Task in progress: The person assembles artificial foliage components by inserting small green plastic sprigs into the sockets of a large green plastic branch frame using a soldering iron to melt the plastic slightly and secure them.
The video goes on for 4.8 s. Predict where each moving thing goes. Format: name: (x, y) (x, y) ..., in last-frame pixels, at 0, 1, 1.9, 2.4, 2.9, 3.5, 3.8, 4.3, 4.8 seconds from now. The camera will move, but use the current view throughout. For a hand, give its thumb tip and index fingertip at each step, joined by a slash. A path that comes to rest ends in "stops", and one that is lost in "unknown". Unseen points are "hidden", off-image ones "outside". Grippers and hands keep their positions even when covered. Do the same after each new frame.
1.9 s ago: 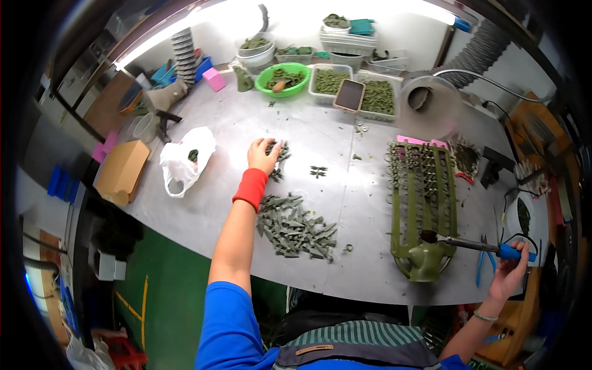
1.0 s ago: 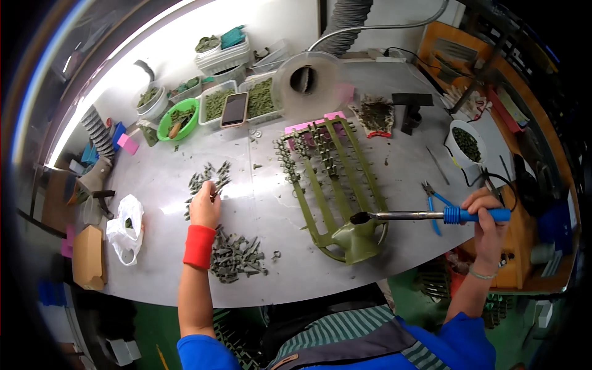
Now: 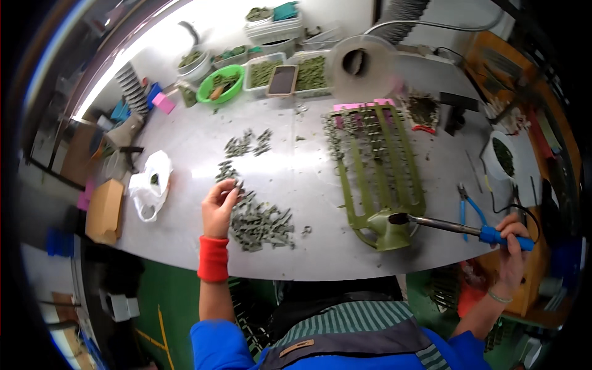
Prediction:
blue-handled soldering iron: (464, 229) (464, 225) (462, 225) (463, 227) (463, 224) (462, 227) (462, 222) (464, 195) (446, 144)
small green plastic sprig: (239, 187) (290, 206) (292, 209) (297, 211) (301, 212) (293, 212) (308, 168) (376, 104) (372, 109)
left hand: (235, 191)/(234, 183) (289, 209)/(289, 199) (291, 213)/(294, 205) (296, 214)/(295, 208) (297, 217)/(299, 210) (292, 216)/(294, 209) (306, 172)/(307, 162) (380, 105)/(382, 98) (377, 108)/(380, 101)
right hand: (510, 235)/(503, 237) (512, 227)/(506, 228) (509, 223)/(501, 225) (511, 225)/(505, 227) (510, 222)/(505, 223) (508, 223)/(500, 226) (508, 221)/(500, 222) (509, 200)/(501, 202) (478, 152)/(469, 152)

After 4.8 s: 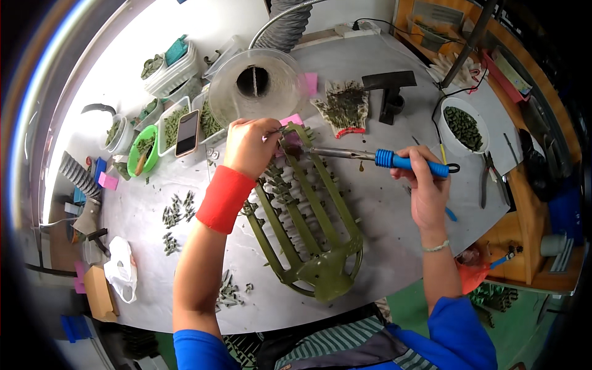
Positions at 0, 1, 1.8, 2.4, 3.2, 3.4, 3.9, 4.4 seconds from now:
blue-handled soldering iron: (368, 156) (376, 160) (379, 169) (369, 155) (385, 161) (380, 168) (386, 175) (394, 175)
small green plastic sprig: (189, 199) hidden (204, 170) (282, 141) hidden hidden hidden hidden
small green plastic sprig: (189, 214) (189, 214) (189, 214) (189, 214) (189, 214) (189, 214) (191, 213) (202, 180)
left hand: (276, 136)/(278, 126) (210, 134)/(208, 128) (203, 178)/(202, 165) (281, 144)/(280, 134) (262, 136)/(259, 126) (182, 193)/(181, 192) (190, 215)/(187, 205) (200, 183)/(198, 172)
right hand: (417, 153)/(405, 156) (440, 156)/(428, 158) (442, 163)/(429, 167) (419, 148)/(406, 152) (444, 155)/(432, 158) (445, 158)/(431, 161) (451, 167)/(438, 170) (455, 167)/(440, 173)

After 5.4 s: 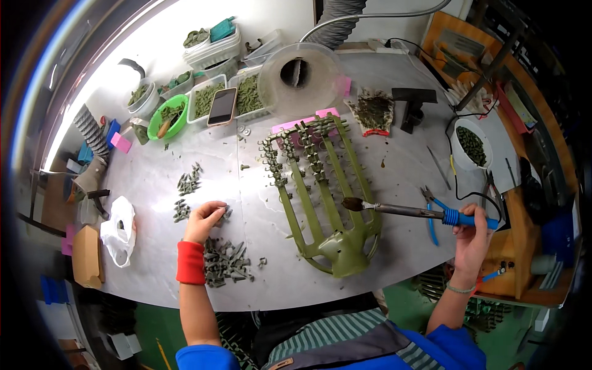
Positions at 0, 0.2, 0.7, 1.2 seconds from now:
blue-handled soldering iron: (423, 213) (422, 222) (415, 227) (413, 231)
right hand: (479, 209)/(468, 214) (479, 218)/(468, 224) (476, 222)/(464, 229) (474, 226)/(461, 233)

